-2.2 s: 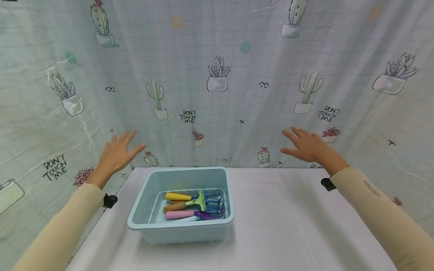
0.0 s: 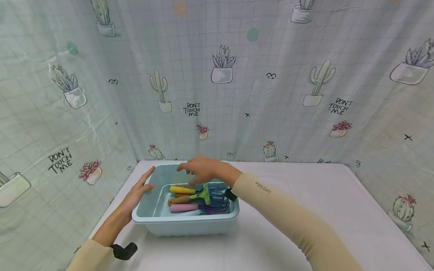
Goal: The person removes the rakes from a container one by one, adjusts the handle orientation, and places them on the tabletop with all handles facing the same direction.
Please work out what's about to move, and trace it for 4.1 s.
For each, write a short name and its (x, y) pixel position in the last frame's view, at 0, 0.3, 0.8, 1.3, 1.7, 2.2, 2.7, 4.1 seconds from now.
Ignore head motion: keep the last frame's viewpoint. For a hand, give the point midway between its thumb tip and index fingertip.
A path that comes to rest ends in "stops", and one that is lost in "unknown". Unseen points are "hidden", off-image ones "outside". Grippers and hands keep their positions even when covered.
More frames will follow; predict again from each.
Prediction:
right hand: (180, 180) (181, 189) (178, 199) (181, 201) (182, 200) (183, 200) (182, 200) (179, 197)

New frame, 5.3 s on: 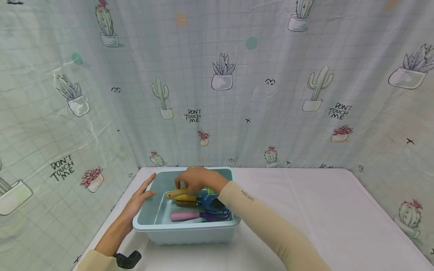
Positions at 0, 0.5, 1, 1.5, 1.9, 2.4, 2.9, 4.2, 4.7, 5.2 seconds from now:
green rake with wooden handle: (190, 190) (197, 176) (211, 166) (232, 159) (249, 158) (272, 165) (281, 179) (280, 193) stops
right hand: (181, 192) (189, 177) (202, 168) (220, 160) (239, 158) (260, 164) (271, 179) (271, 193) (270, 192) (268, 187)

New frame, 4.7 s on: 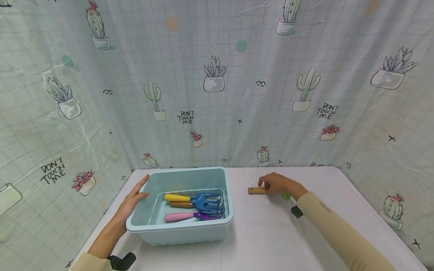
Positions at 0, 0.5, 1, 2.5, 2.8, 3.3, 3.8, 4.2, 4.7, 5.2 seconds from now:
right hand: (262, 191) (260, 185) (254, 175) (202, 170) (189, 177) (180, 187) (180, 195) (180, 198) (181, 201) (182, 202)

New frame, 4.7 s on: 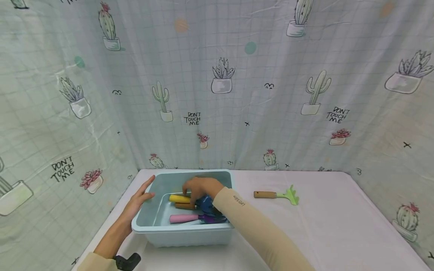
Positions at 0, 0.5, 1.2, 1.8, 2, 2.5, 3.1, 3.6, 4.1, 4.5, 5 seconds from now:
blue rake with yellow handle: (197, 201) (197, 201) (197, 201) (197, 202) (197, 202) (195, 201) (194, 199) (194, 191) (198, 183) (208, 179) (227, 177)
right hand: (186, 202) (187, 203) (189, 202) (189, 203) (189, 203) (188, 202) (187, 202) (186, 193) (191, 185) (200, 181) (218, 179)

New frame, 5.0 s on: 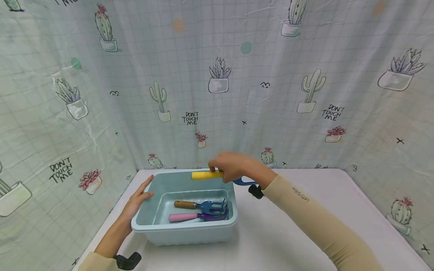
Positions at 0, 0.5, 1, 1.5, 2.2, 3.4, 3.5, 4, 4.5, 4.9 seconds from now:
blue rake with yellow handle: (225, 175) (248, 172) (272, 176) (285, 192) (285, 211) stops
right hand: (216, 177) (238, 176) (262, 179) (274, 194) (276, 211) (269, 204) (267, 201) (243, 187) (213, 181) (194, 185)

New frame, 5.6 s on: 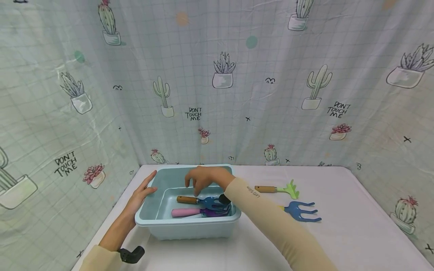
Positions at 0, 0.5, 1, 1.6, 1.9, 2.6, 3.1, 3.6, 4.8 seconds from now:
blue rake with wooden handle: (202, 202) (202, 202) (202, 202) (202, 201) (201, 201) (197, 196) (196, 196) (193, 195) (196, 177)
right hand: (189, 193) (189, 197) (189, 200) (192, 202) (193, 202) (189, 198) (189, 197) (187, 197) (189, 179)

